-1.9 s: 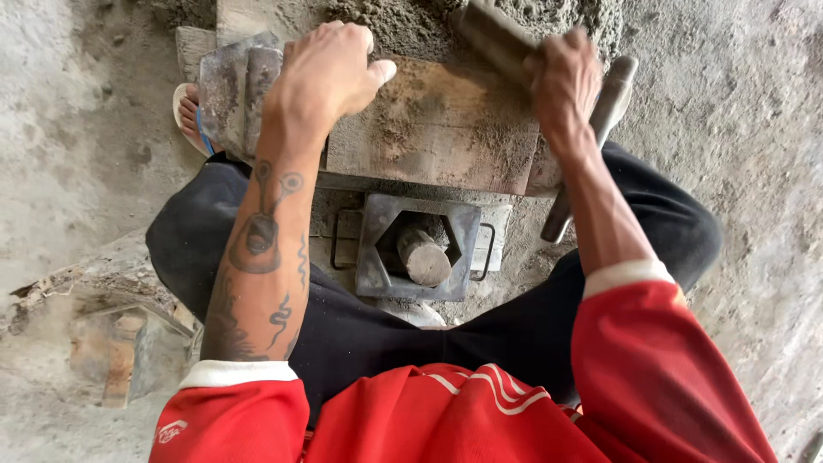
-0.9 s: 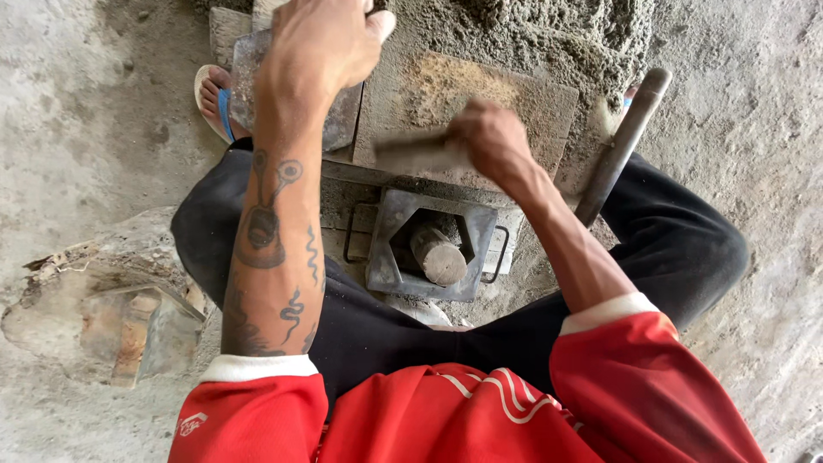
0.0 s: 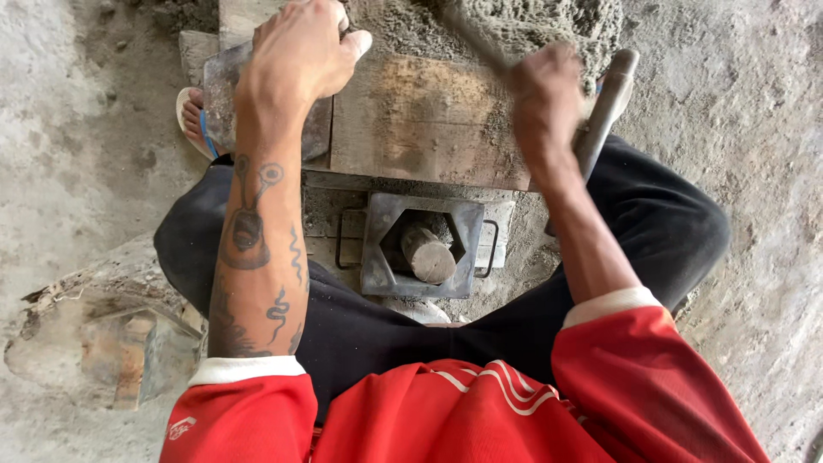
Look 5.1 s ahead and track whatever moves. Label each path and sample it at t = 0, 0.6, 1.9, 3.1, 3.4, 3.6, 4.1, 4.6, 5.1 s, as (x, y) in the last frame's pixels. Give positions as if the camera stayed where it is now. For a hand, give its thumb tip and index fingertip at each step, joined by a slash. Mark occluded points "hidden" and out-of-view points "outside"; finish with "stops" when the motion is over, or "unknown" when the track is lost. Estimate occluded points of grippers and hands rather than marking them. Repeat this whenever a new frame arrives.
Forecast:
angled metal mold plate: (484, 46) (500, 29) (569, 40) (557, 95) (684, 107) (497, 142) (506, 111) (515, 103) (504, 117)
angled metal mold plate: hidden outside outside (431, 61) (465, 61) (443, 101) (448, 103) (448, 105) (434, 112)
left hand: (365, 38)/(337, 41) outside/(365, 9) outside (390, 79)/(387, 102) (427, 118)/(413, 127) (419, 150)/(416, 171) (430, 168)/(426, 186) (436, 167)/(423, 186) (412, 176)/(402, 184)
right hand: (538, 58)/(532, 69) (514, 55)/(526, 67) (571, 66)/(565, 82) (574, 110)/(574, 117) (663, 121)/(646, 135) (513, 182)/(514, 194) (500, 172)/(496, 181) (502, 153)/(495, 155) (490, 176)/(495, 185)

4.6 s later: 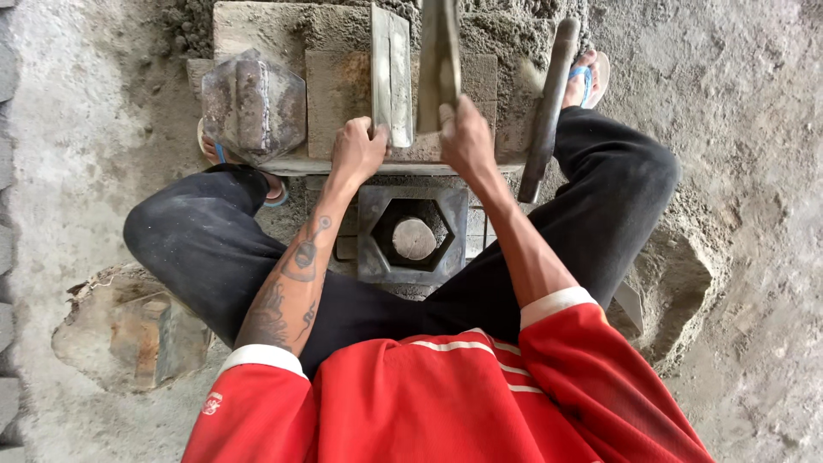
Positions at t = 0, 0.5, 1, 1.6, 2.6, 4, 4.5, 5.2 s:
angled metal mold plate: (438, 58) (449, 83) (447, 85) (450, 86) (480, 2) stops
angled metal mold plate: (391, 75) (385, 87) (382, 95) (378, 87) (81, 118) (353, 22) (358, 45) outside
flat rectangular metal scraper: hidden hidden hidden hidden (537, 18) outside outside outside
left hand: (389, 132)/(382, 152) (373, 147)/(369, 158) (360, 141)/(352, 133) (356, 129)/(350, 111) outside (364, 11)/(347, 36) (354, 40)/(333, 36) (400, 36)/(395, 2)
right hand: (440, 108)/(439, 114) (449, 143)/(459, 153) (431, 126)/(438, 133) (467, 120)/(471, 123) outside outside (470, 37)/(470, 30) (403, 63)/(388, 9)

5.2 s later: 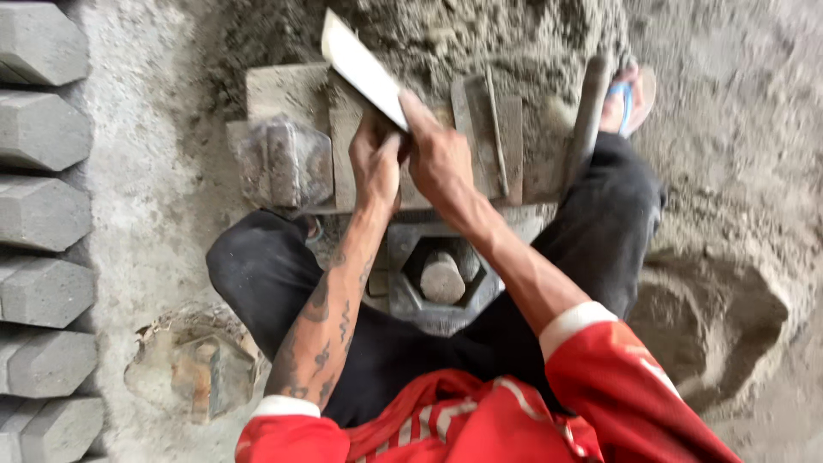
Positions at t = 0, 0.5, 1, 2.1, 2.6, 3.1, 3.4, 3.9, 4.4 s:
angled metal mold plate: (354, 93) (364, 89) (354, 94) (357, 128) (357, 125) (333, 118) (325, 112) (323, 102) (285, 112)
flat rectangular metal scraper: (368, 75) (373, 71) (384, 98) (426, 90) (407, 106) (363, 111) (362, 113) (443, 97) (344, 139)
left hand: (404, 129)/(398, 97) (405, 140)/(406, 126) (364, 115)/(363, 101) (343, 134)/(351, 135) (344, 120)/(336, 107) (375, 143)/(375, 131) (362, 137)/(374, 134) (334, 129)/(327, 113) (313, 128)/(334, 128)
right hand: (410, 149)/(391, 106) (407, 139)/(396, 97) (427, 142)/(427, 99) (444, 124)/(439, 115) (434, 142)/(429, 142) (403, 158)/(394, 126) (409, 170)/(389, 132) (450, 122)/(441, 95) (405, 183)/(380, 154)

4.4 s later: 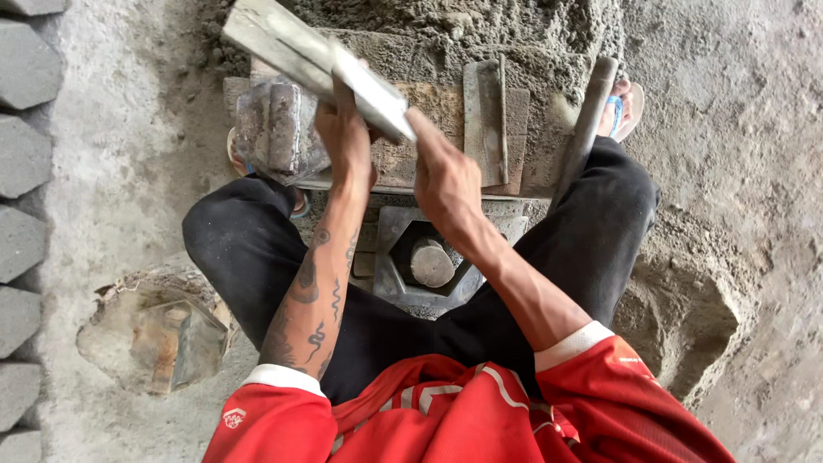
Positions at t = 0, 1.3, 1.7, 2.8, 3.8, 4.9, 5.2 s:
angled metal mold plate: (309, 62) (324, 66) (336, 67) (370, 76) (385, 70) (380, 90) (396, 104)
flat rectangular metal scraper: (373, 93) (443, 76) (437, 85) (480, 93) (431, 143) (464, 112) (463, 103)
left hand: (342, 78)/(357, 85) (359, 100)/(358, 89) (349, 91)/(344, 98) (357, 88)/(348, 50) (361, 121)/(358, 77) (349, 121)/(349, 70) (363, 138)/(367, 94)
right hand: (427, 146)/(407, 114) (464, 106)/(460, 93) (461, 115)/(464, 121) (489, 97)/(486, 71) (437, 134)/(449, 114) (478, 97)/(472, 94) (475, 101)/(482, 101)

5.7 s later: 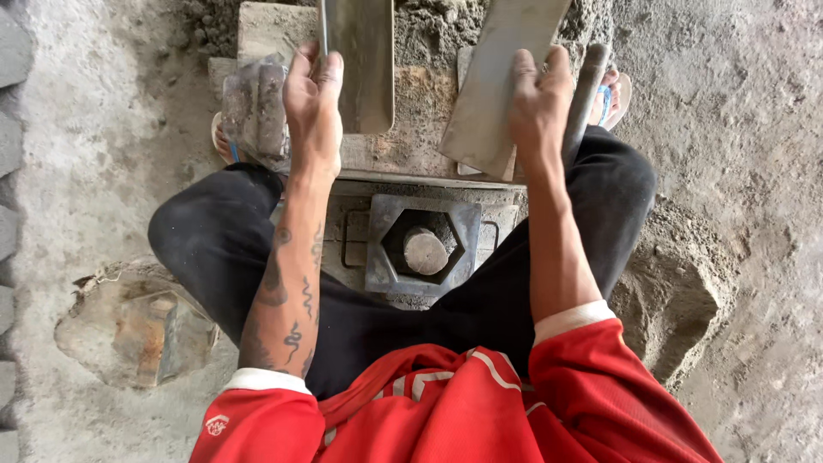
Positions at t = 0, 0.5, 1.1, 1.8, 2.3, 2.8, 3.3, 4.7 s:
angled metal mold plate: (358, 54) (337, 30) (373, 118) (390, 100) (336, 56) (302, 31) (313, 34) (331, 30)
flat rectangular metal scraper: (504, 80) (511, 75) (503, 101) (495, 99) (485, 94) (368, 83) (362, 74) (373, 69)
left hand: (336, 56)/(339, 50) (323, 69)/(315, 45) (360, 127)/(317, 127) (336, 80)/(329, 82) (346, 73)/(336, 66) (343, 68)/(322, 53) (351, 78)/(357, 77) (369, 87)/(380, 76)
right hand: (526, 50)/(529, 67) (536, 50)/(538, 70) (533, 59)/(543, 71) (509, 70)/(514, 78) (492, 79)/(500, 63) (414, 134)/(400, 104) (400, 138)/(392, 101) (410, 130)/(401, 92)

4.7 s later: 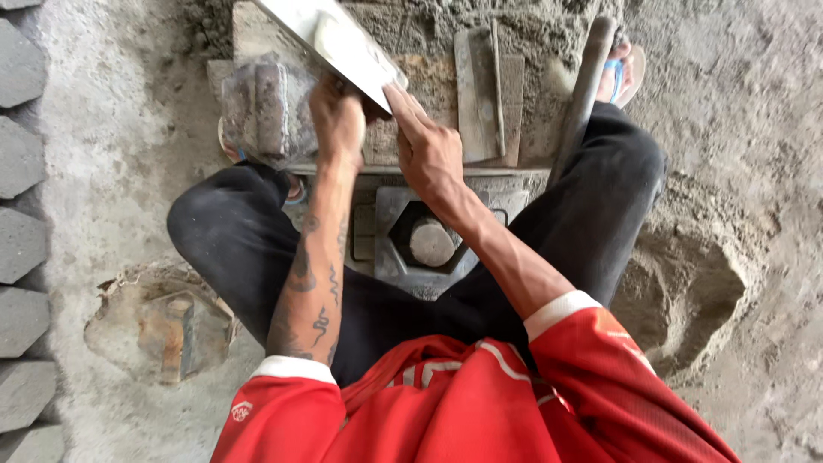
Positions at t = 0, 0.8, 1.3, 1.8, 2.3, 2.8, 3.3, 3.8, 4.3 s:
angled metal mold plate: (315, 28) (320, 23) (328, 40) (366, 87) (372, 54) (361, 65) (338, 37) (330, 38) (330, 44)
flat rectangular metal scraper: (360, 64) (365, 65) (403, 105) (418, 32) (463, 47) (468, 44) (464, 46) (458, 43) (454, 47)
left hand: (359, 83)/(369, 71) (363, 103)/(365, 69) (316, 74)/(292, 38) (350, 105)/(332, 58) (377, 126)/(352, 78) (357, 72)/(342, 61) (319, 51)/(307, 35) (309, 58)/(304, 43) (305, 55)/(293, 38)
right hand: (403, 124)/(390, 85) (407, 127)/(392, 88) (431, 128)/(401, 98) (443, 60)/(427, 42) (483, 67)/(475, 32) (487, 68)/(484, 30) (482, 67)/(480, 31) (478, 69)/(477, 34) (475, 71)/(470, 35)

